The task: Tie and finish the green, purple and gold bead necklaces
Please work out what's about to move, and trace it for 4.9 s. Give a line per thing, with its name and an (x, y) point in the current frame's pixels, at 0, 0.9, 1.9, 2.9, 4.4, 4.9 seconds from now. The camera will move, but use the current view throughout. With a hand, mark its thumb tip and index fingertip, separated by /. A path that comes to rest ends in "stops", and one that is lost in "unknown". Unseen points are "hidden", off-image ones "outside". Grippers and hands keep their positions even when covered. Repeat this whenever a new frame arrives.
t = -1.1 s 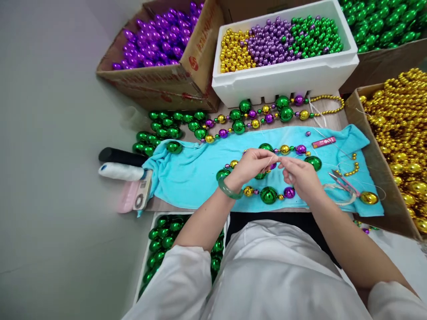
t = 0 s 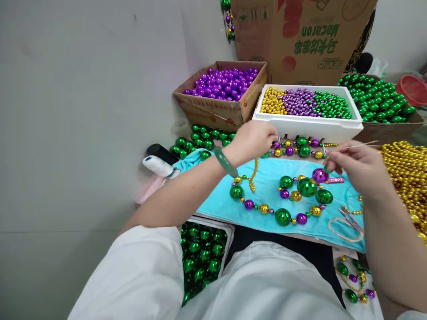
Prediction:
left hand: (277, 138)/(277, 141) (277, 173)/(280, 174) (284, 178)/(282, 185) (284, 177)/(281, 184) (270, 170)/(270, 180) (288, 169)/(284, 180)
right hand: (328, 155)/(330, 157) (283, 171)/(288, 175) (283, 183)/(284, 187) (288, 179)/(284, 179) (296, 163)/(301, 167) (304, 161)/(309, 164)

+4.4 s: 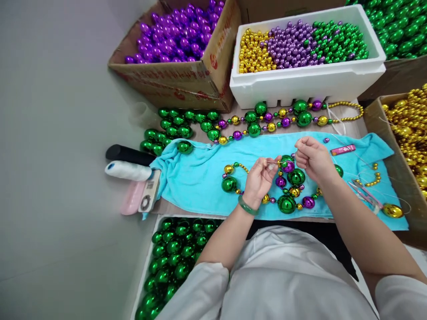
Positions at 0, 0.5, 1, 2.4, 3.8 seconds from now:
left hand: (263, 156)/(265, 168) (286, 154)/(282, 168) (278, 158)/(279, 167) (283, 148)/(286, 154) (314, 122)/(313, 85)
right hand: (296, 143)/(302, 146) (306, 138)/(314, 140) (305, 141)/(310, 143) (297, 150)/(292, 148) unknown

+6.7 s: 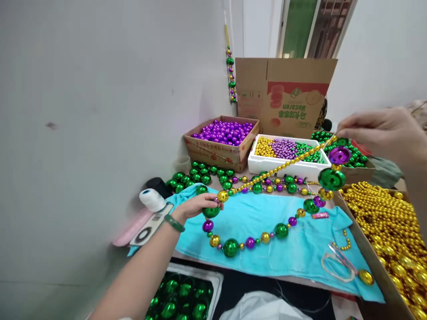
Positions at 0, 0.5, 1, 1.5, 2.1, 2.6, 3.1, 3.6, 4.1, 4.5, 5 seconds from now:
green, purple and gold bead necklace: (280, 200) (273, 214) (275, 224) (275, 224) (273, 227) (273, 227) (273, 223) (279, 231) (281, 232) stops
left hand: (219, 207)/(222, 207) (251, 200)/(252, 192) (281, 208)/(278, 215) (274, 203)/(273, 207) (275, 201)/(274, 203) (280, 208)/(281, 205) (277, 204)/(274, 206) (285, 212)/(281, 216) (289, 215)/(286, 219) (287, 224)/(286, 225) (287, 221)/(289, 227)
right hand: (334, 131)/(334, 134) (292, 181)/(296, 184) (277, 204)/(281, 206) (279, 206)/(280, 210) (280, 213)/(281, 214) (279, 214)/(280, 217) (284, 210)/(287, 215) (292, 222)/(293, 227) (294, 225)/(295, 230) (293, 225)/(293, 228) (292, 221)/(294, 225)

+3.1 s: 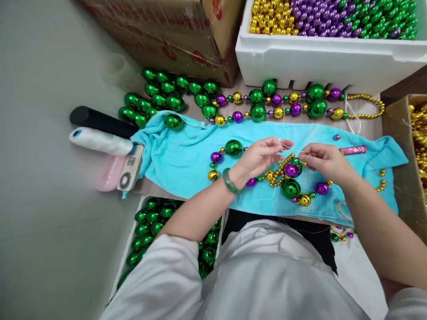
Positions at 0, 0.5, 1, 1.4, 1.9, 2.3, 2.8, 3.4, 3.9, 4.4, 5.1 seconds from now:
green, purple and gold bead necklace: (277, 175) (284, 181) (287, 184) (288, 184) stops
left hand: (285, 149)/(280, 152) (298, 160)/(290, 165) (304, 165)/(299, 170) (298, 174)/(297, 175) (298, 170)/(300, 176) (297, 172)/(297, 176) (304, 165)/(300, 172) (303, 162)/(299, 167) (301, 163)/(295, 168) (297, 161)/(296, 165) (294, 172)/(295, 179)
right hand: (296, 156)/(300, 160) (304, 169)/(305, 173) (309, 174)/(307, 177) (307, 174)/(305, 176) (307, 171)/(308, 174) (307, 169)/(307, 172) (306, 168)/(307, 171) (306, 168)/(305, 171) (307, 171)/(305, 174) (304, 173)/(300, 175) (305, 173)/(304, 176)

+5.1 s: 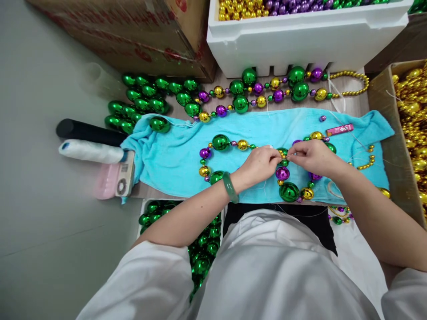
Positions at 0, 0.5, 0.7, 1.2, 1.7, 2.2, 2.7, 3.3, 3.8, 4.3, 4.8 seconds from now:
green, purple and gold bead necklace: (277, 170) (278, 170) (276, 170) (277, 170) (279, 169) (264, 158) (273, 160) (274, 160) (271, 160) (275, 161) (270, 160)
left hand: (279, 159)/(281, 166) (279, 158)/(281, 164) (279, 157)/(280, 162) (282, 160)/(281, 164) (281, 160)/(283, 164) (294, 156)/(294, 160) (289, 153)/(290, 156) (287, 151)/(288, 154) (281, 151)/(285, 155) (281, 156)/(285, 161) (289, 160)/(287, 163)
right hand: (289, 158)/(289, 161) (291, 155)/(290, 159) (293, 153)/(295, 158) (296, 149)/(300, 154) (297, 151)/(301, 153) (289, 170)/(289, 172) (285, 184)/(283, 174) (302, 157)/(299, 152) (289, 155)/(292, 156) (300, 148)/(303, 150) (295, 157)/(295, 162)

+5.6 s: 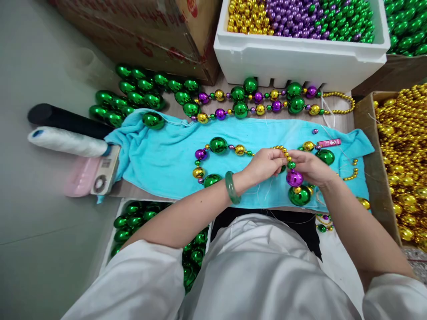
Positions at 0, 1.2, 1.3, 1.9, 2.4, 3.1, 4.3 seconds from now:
left hand: (285, 162)/(283, 169) (274, 159)/(276, 164) (272, 157)/(274, 160) (284, 140)/(290, 138) (284, 148)/(280, 145) (284, 137)/(283, 143) (290, 155)/(294, 162)
right hand: (292, 166)/(284, 160) (292, 153)/(294, 157) (292, 153)/(293, 156) (289, 144)/(286, 147) (289, 145)/(288, 149) (293, 150)/(296, 154) (302, 139)/(299, 143)

